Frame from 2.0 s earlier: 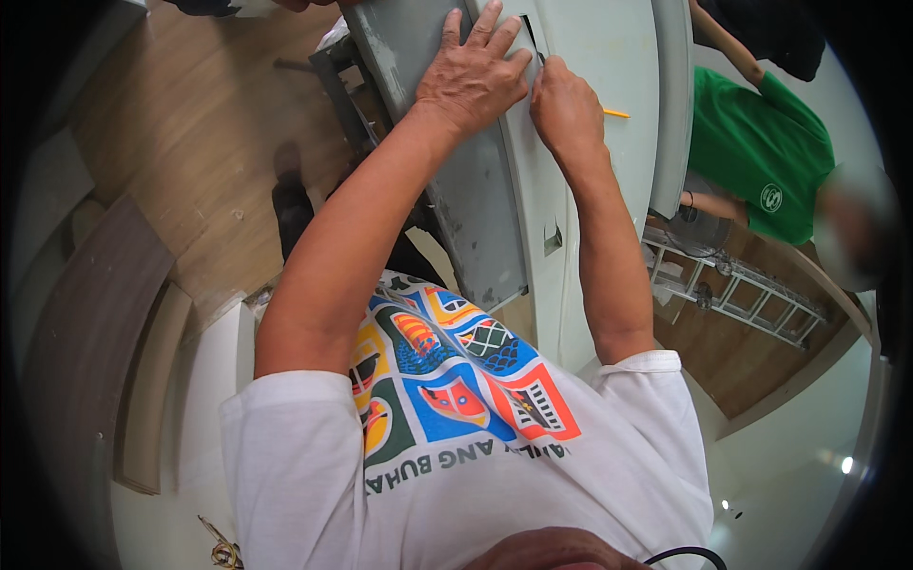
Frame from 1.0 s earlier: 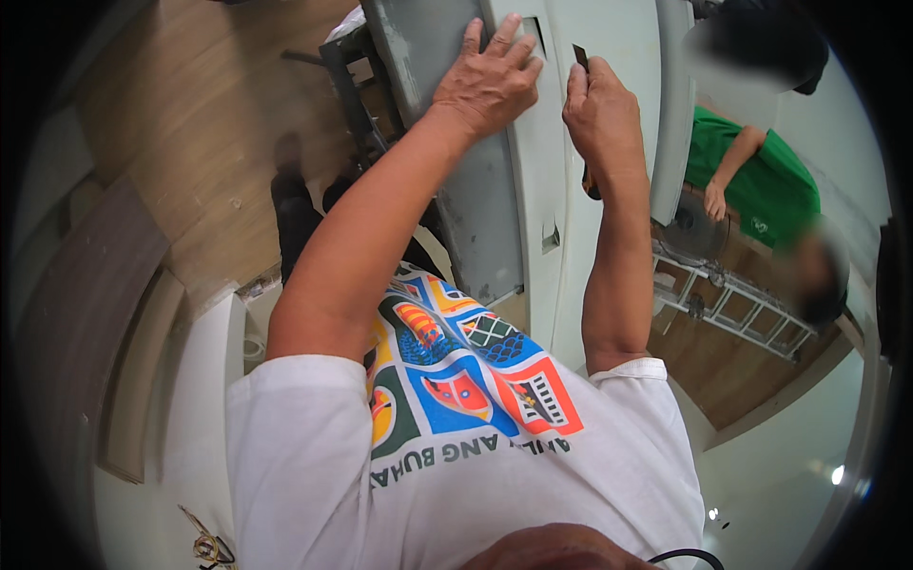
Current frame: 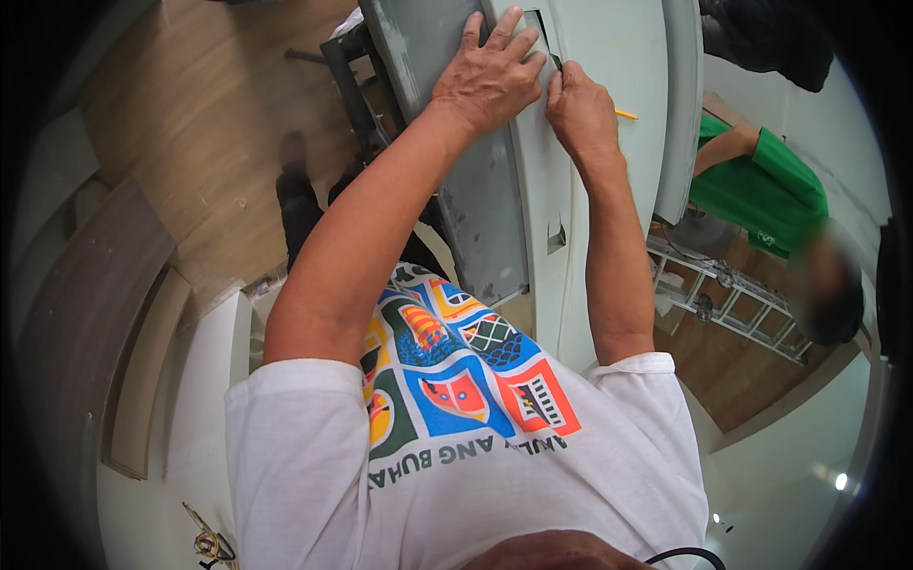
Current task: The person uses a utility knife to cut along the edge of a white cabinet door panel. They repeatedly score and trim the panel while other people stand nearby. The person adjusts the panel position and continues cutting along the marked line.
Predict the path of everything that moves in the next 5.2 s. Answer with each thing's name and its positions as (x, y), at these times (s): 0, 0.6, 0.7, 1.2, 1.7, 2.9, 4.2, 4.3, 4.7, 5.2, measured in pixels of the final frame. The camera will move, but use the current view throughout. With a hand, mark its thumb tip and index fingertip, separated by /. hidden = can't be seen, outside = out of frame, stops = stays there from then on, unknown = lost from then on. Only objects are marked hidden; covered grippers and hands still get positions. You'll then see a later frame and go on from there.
yellow and black utility knife: (559, 68) (545, 56) (550, 62) (555, 63) (572, 69) (558, 71) (562, 76) (563, 76) (557, 72) (567, 67)
left hand: (536, 82)/(534, 56) (537, 68)/(532, 46) (539, 72)/(535, 51) (542, 78)/(537, 61) (539, 78)/(539, 59) (537, 96)/(545, 70) (538, 88)/(537, 68) (538, 88)/(536, 68) (542, 81)/(532, 65) (548, 97)/(553, 71)

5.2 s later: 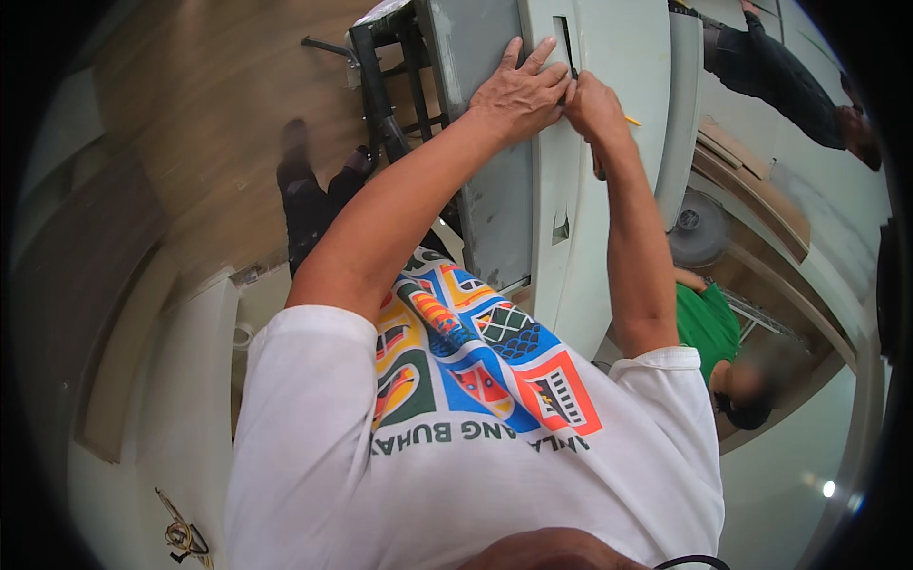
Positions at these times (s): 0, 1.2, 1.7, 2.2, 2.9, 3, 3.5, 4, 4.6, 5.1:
yellow and black utility knife: (576, 77) (563, 74) (556, 91) (547, 76) (421, 272) (395, 282) (428, 272) (481, 245) (476, 222) (499, 234)
left hand: (557, 103)/(563, 79) (539, 91)/(549, 64) (529, 104)/(542, 79) (522, 96)/(534, 74) (490, 95)/(503, 75) (488, 94)/(503, 74) (487, 91)/(500, 67) (481, 78)/(494, 53) (480, 62)/(495, 40) (480, 78)/(498, 56)
right hand: (566, 82)/(573, 93) (558, 82)/(564, 93) (552, 99)/(558, 109) (544, 83)/(550, 88) (437, 253)/(441, 235) (417, 263)/(419, 245) (437, 265)/(431, 253) (487, 235)/(470, 238) (480, 219)/(476, 211) (500, 230)/(492, 222)

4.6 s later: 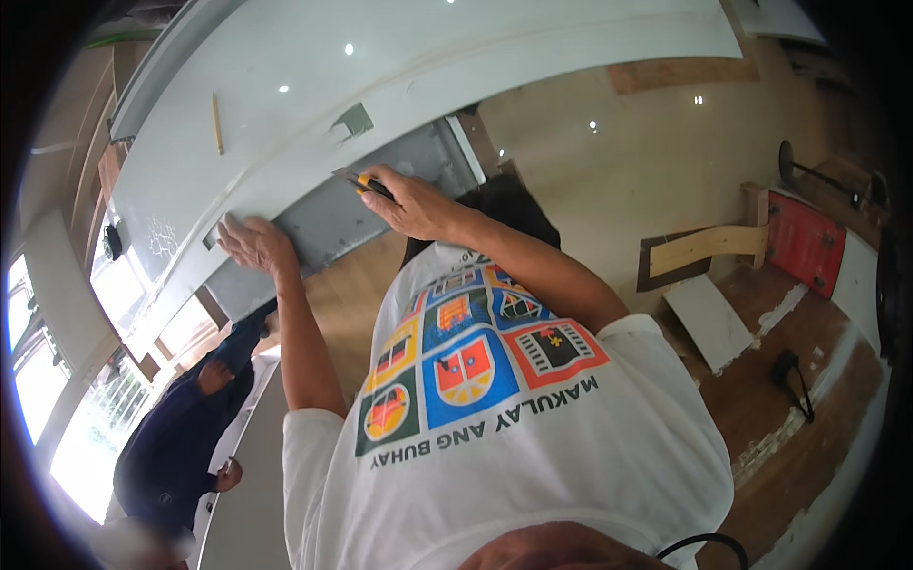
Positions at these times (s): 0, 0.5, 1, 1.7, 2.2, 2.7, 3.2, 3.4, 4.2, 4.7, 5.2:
yellow and black utility knife: (374, 187) (382, 156) (305, 162) (234, 151) (230, 162) (234, 155) (237, 143) (237, 152) (231, 152) (237, 148) (248, 143)
left hand: (244, 219)/(224, 214) (256, 207)/(232, 205) (263, 201)/(240, 202) (260, 169)/(232, 175) (254, 176)/(227, 183) (256, 169)/(232, 178) (260, 161)/(239, 166) (259, 167)/(240, 173) (261, 171)/(237, 175) (261, 167)/(238, 174) (259, 176)/(246, 181)
right hand: (362, 197)/(366, 183) (372, 162)/(370, 164) (293, 178)/(304, 164) (240, 158)/(240, 141) (239, 162)/(239, 147) (240, 157)/(242, 139) (242, 146)/(245, 128) (246, 155)/(247, 136) (237, 162)/(241, 143) (243, 154)/(246, 136) (256, 147)/(259, 128)

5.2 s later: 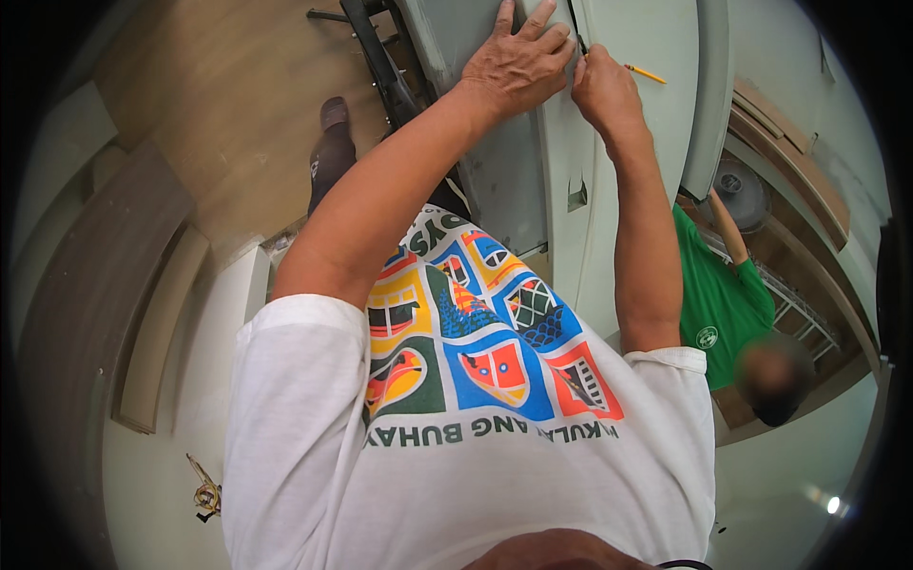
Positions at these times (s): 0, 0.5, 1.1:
left hand: (570, 67)/(568, 43) (579, 68)/(575, 47) (562, 53)/(568, 24)

